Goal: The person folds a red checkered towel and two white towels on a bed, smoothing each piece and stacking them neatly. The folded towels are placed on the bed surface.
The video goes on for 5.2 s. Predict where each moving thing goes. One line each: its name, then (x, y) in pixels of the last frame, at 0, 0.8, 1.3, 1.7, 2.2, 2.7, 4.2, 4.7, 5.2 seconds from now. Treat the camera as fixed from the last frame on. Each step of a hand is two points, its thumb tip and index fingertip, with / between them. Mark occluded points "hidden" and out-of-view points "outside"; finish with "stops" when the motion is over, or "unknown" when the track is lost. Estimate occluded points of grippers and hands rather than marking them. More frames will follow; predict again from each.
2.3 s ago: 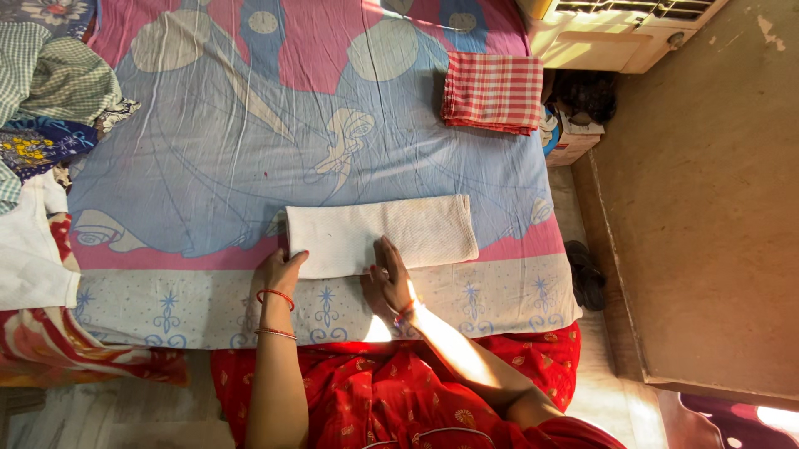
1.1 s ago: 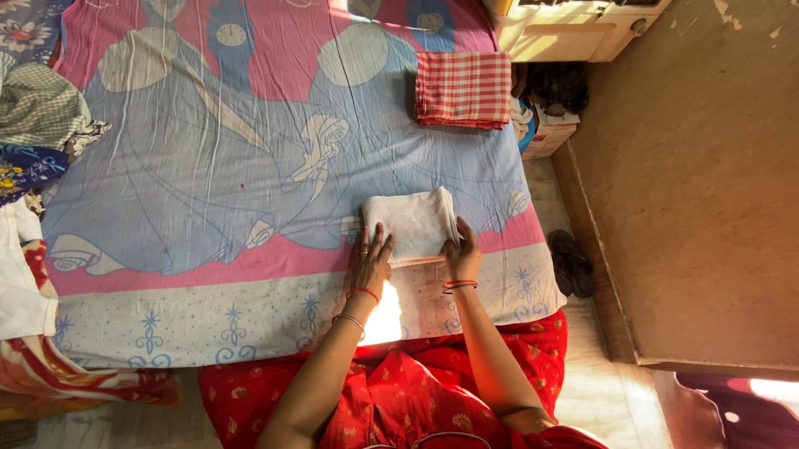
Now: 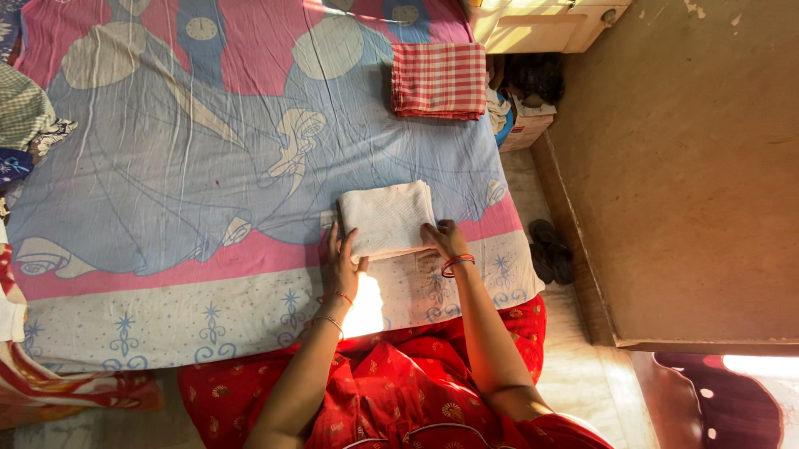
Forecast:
small folded white towel: (387, 221) (440, 153) (452, 151) stops
large white towel: (8, 312) (8, 312) (8, 312) (8, 312) (8, 312) (8, 312) outside outside (53, 370)
left hand: (366, 258)/(354, 229) (367, 258)/(352, 227) (367, 258)/(352, 229) (353, 249)/(355, 230) (339, 306)/(328, 281) (345, 337)/(348, 336) (230, 302)/(200, 282) (236, 303)/(219, 290) (261, 305)/(248, 290)
right hand: (428, 226)/(442, 222) (472, 159)/(483, 159) (464, 171)/(485, 155) (363, 244)/(368, 215) (361, 197)/(374, 172) (317, 186)/(312, 176) (23, 343)/outside (227, 276)/(234, 262) (406, 253)/(419, 249)

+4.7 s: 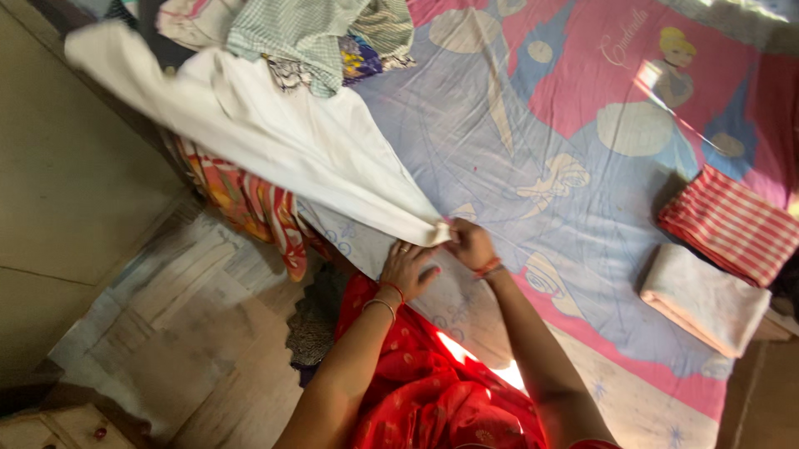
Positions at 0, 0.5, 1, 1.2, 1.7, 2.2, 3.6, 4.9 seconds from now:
large white towel: (268, 131) (407, 235) (480, 282) (523, 296) (541, 325) (519, 313) (535, 208) (544, 228)
left hand: (439, 269)/(433, 249) (434, 280)/(432, 262) (379, 282)/(389, 275) (379, 266)/(379, 245) (444, 244)/(440, 219) (422, 277)/(416, 262) (324, 200)/(319, 196) (419, 221)/(419, 212)
right hand: (443, 244)/(459, 239) (595, 350)/(612, 358) (698, 410)/(720, 428) (762, 447)/outside outside (575, 377)/(581, 369) (643, 379)/(643, 359) (645, 352)/(646, 347)

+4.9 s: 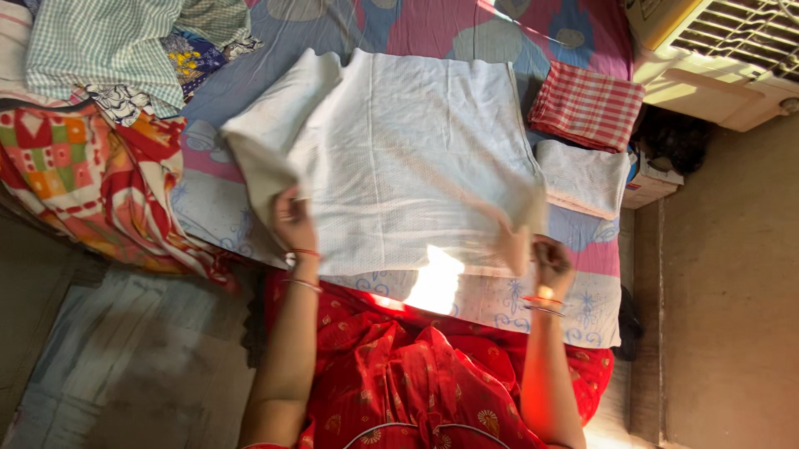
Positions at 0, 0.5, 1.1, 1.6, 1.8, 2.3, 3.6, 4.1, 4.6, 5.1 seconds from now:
large white towel: (393, 162) (401, 159) (400, 158) (409, 163) (411, 161) (411, 162) (464, 204) (443, 235) stops
left hand: (302, 198)/(296, 189) (428, 233)/(430, 225) (419, 243)/(419, 239) (424, 237)/(427, 232) (432, 242)/(434, 239) (437, 244)/(440, 239) (304, 212)/(315, 203) (372, 205)/(370, 212) (468, 177)/(458, 167) (396, 194)/(373, 179)
right hand: (539, 242)/(538, 238) (444, 246)/(450, 231) (453, 253)/(450, 240) (450, 248)/(455, 240) (447, 248)/(452, 240) (447, 248)/(451, 232) (643, 271)/(649, 263) (545, 326)/(534, 317) (476, 237)/(473, 223) (515, 215)/(528, 201)

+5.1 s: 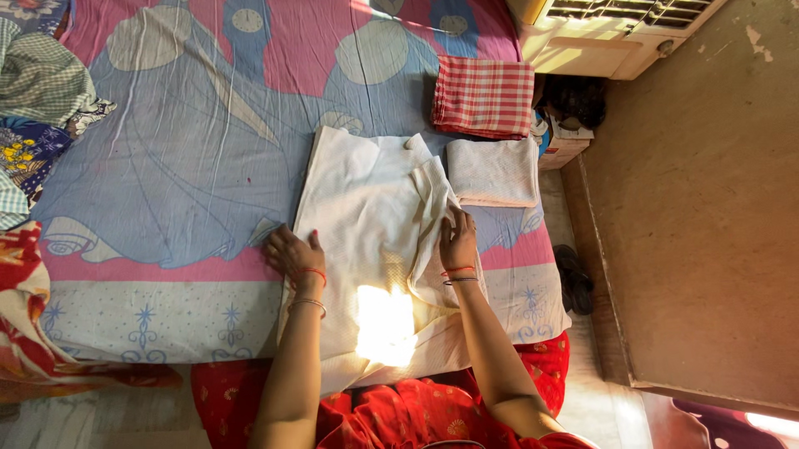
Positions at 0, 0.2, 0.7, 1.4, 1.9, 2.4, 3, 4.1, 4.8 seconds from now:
large white towel: (375, 256) (379, 255) (330, 275) (336, 287) (336, 282) (343, 280) (344, 278) (338, 131) (346, 153)
left hand: (315, 231)/(286, 223) (301, 231)/(292, 231) (214, 306)/(209, 311) (259, 268)/(240, 251) (273, 239)/(253, 220) (275, 232)/(253, 218) (256, 217)/(232, 197) (272, 128)/(239, 79) (292, 276)/(286, 258)
right hand: (441, 219)/(449, 202) (416, 233)/(442, 198) (408, 243)/(416, 224) (365, 233)/(369, 219) (358, 215)/(360, 206) (395, 181)/(399, 175) (384, 173)/(395, 166) (434, 107)/(436, 75) (454, 218)/(460, 213)

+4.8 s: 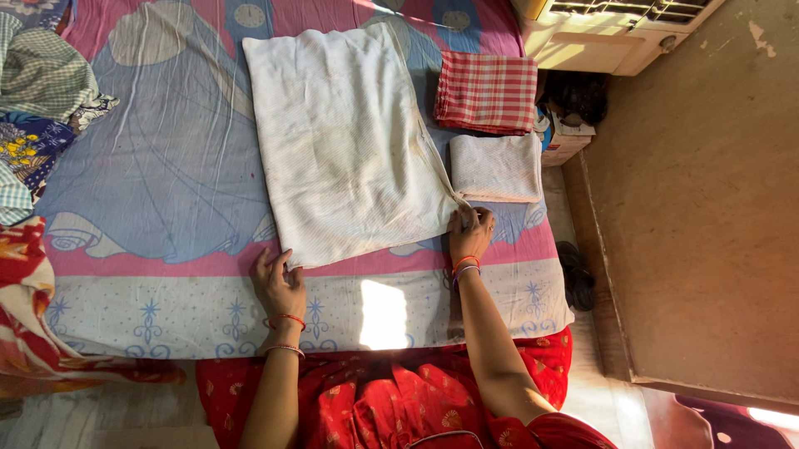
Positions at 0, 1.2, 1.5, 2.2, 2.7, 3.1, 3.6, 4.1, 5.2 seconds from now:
large white towel: (350, 147) (336, 198) (330, 203) (331, 210) stops
left hand: (295, 270)/(289, 253) (220, 326)/(221, 308) (204, 333)/(215, 321) (336, 264)/(317, 239) (325, 241)/(300, 219) (312, 236)/(282, 217) (309, 237)/(281, 217) (307, 236)/(278, 216) (304, 233)/(275, 213)
right hand: (456, 213)/(463, 209) (439, 317)/(444, 318) (435, 327)/(440, 317) (358, 278)/(380, 246) (354, 257)/(366, 223) (370, 225)/(383, 193) (381, 172)/(396, 149) (343, 147)/(349, 123) (332, 126)/(336, 102)

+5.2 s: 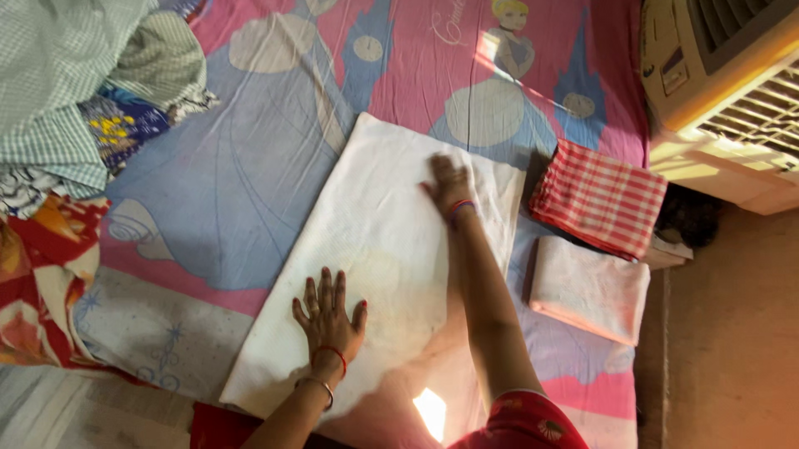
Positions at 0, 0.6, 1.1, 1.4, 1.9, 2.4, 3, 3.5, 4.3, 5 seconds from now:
large white towel: (387, 268) (387, 268) (387, 268) (387, 268) (399, 276) (395, 270) (390, 293) (383, 303) (400, 260) (404, 304)
left hand: (361, 303)/(339, 271) (359, 307)/(336, 274) (350, 333)/(331, 299) (263, 367)/(232, 340) (238, 405)/(231, 394) (226, 389)/(217, 391) (206, 414)/(217, 403) (153, 416)/(172, 412) (279, 295)/(266, 280) (272, 399)/(267, 371)
right hand: (422, 183)/(433, 158) (425, 277)/(450, 253) (439, 384)/(467, 354) (425, 433)/(434, 391) outside outside outside outside (508, 360)/(518, 350) (513, 435)/(527, 387)

